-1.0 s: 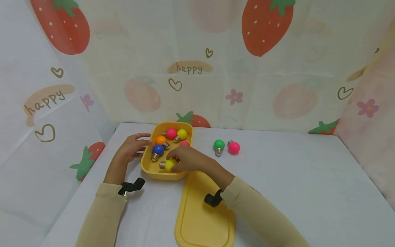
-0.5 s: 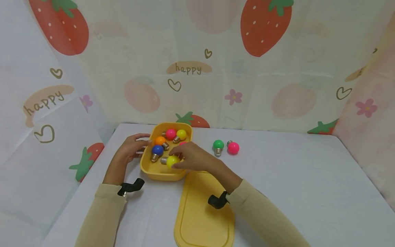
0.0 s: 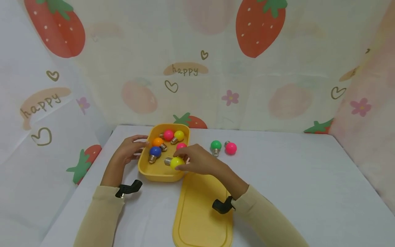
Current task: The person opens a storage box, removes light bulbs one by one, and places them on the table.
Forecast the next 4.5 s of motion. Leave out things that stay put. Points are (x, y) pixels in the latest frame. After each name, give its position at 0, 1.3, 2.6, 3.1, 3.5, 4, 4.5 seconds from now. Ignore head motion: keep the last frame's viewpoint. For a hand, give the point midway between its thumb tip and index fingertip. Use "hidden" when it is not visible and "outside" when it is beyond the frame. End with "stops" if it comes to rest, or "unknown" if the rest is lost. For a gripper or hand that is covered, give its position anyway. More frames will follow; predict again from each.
yellow light bulb: (175, 163) (196, 157) (216, 145) (224, 142) (230, 140) (237, 138) (241, 140)
right hand: (174, 161) (193, 155) (213, 143) (220, 140) (226, 138) (233, 136) (237, 137)

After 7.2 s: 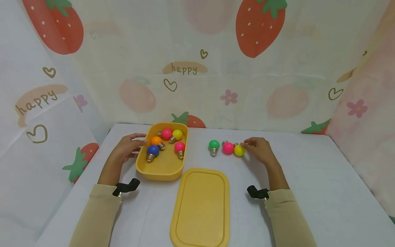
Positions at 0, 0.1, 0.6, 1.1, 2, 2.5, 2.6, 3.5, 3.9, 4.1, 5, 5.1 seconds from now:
right hand: (237, 142) (238, 140) (238, 135) (229, 135) (214, 139) (204, 144) (202, 144) (181, 143) (174, 144) (171, 144) (158, 149) (157, 148)

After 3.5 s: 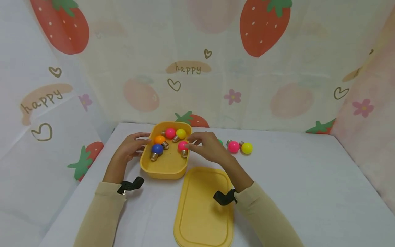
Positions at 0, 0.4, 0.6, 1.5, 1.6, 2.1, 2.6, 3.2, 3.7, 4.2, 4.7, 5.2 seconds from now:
blue light bulb: (157, 151) (157, 151) (157, 151) (157, 151) (157, 151) (156, 150) (155, 154) (152, 160) (155, 160) (164, 154) (180, 147) (194, 145)
right hand: (185, 143) (177, 143) (174, 144) (162, 149) (161, 148) (157, 149) (156, 150) (154, 155) (155, 156) (163, 150) (178, 144) (192, 143)

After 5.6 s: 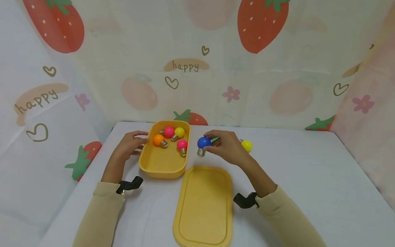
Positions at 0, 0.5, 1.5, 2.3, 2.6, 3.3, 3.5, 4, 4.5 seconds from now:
blue light bulb: (203, 145) (220, 144) (241, 141) (253, 137) (256, 137) (260, 139) (261, 142) (259, 146) (257, 148)
right hand: (202, 142) (217, 142) (238, 138) (249, 134) (252, 134) (257, 136) (257, 138) (255, 142) (253, 144)

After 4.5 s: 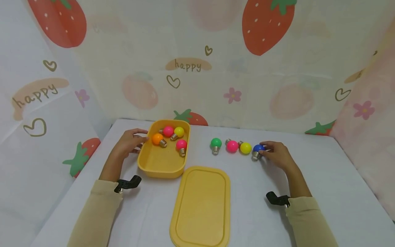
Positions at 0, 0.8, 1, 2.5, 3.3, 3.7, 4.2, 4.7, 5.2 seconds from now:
right hand: (253, 146) (253, 145) (256, 142) (239, 136) (201, 144) (191, 141) (178, 138) (171, 140) (171, 143)

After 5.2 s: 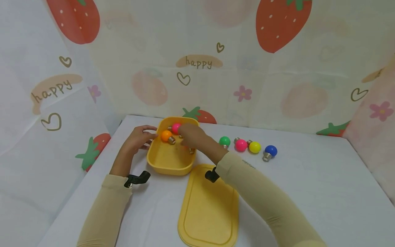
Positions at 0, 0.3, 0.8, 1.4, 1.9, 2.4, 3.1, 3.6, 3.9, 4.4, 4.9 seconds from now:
pink light bulb: (191, 150) (191, 150) (184, 147) (180, 145) (186, 144) (196, 142) (211, 145) (218, 148) (222, 150) (224, 152) (225, 154)
right hand: (180, 140) (183, 139) (183, 144) (177, 143) (181, 141) (190, 140) (206, 140) (214, 143) (218, 145) (221, 147) (222, 149)

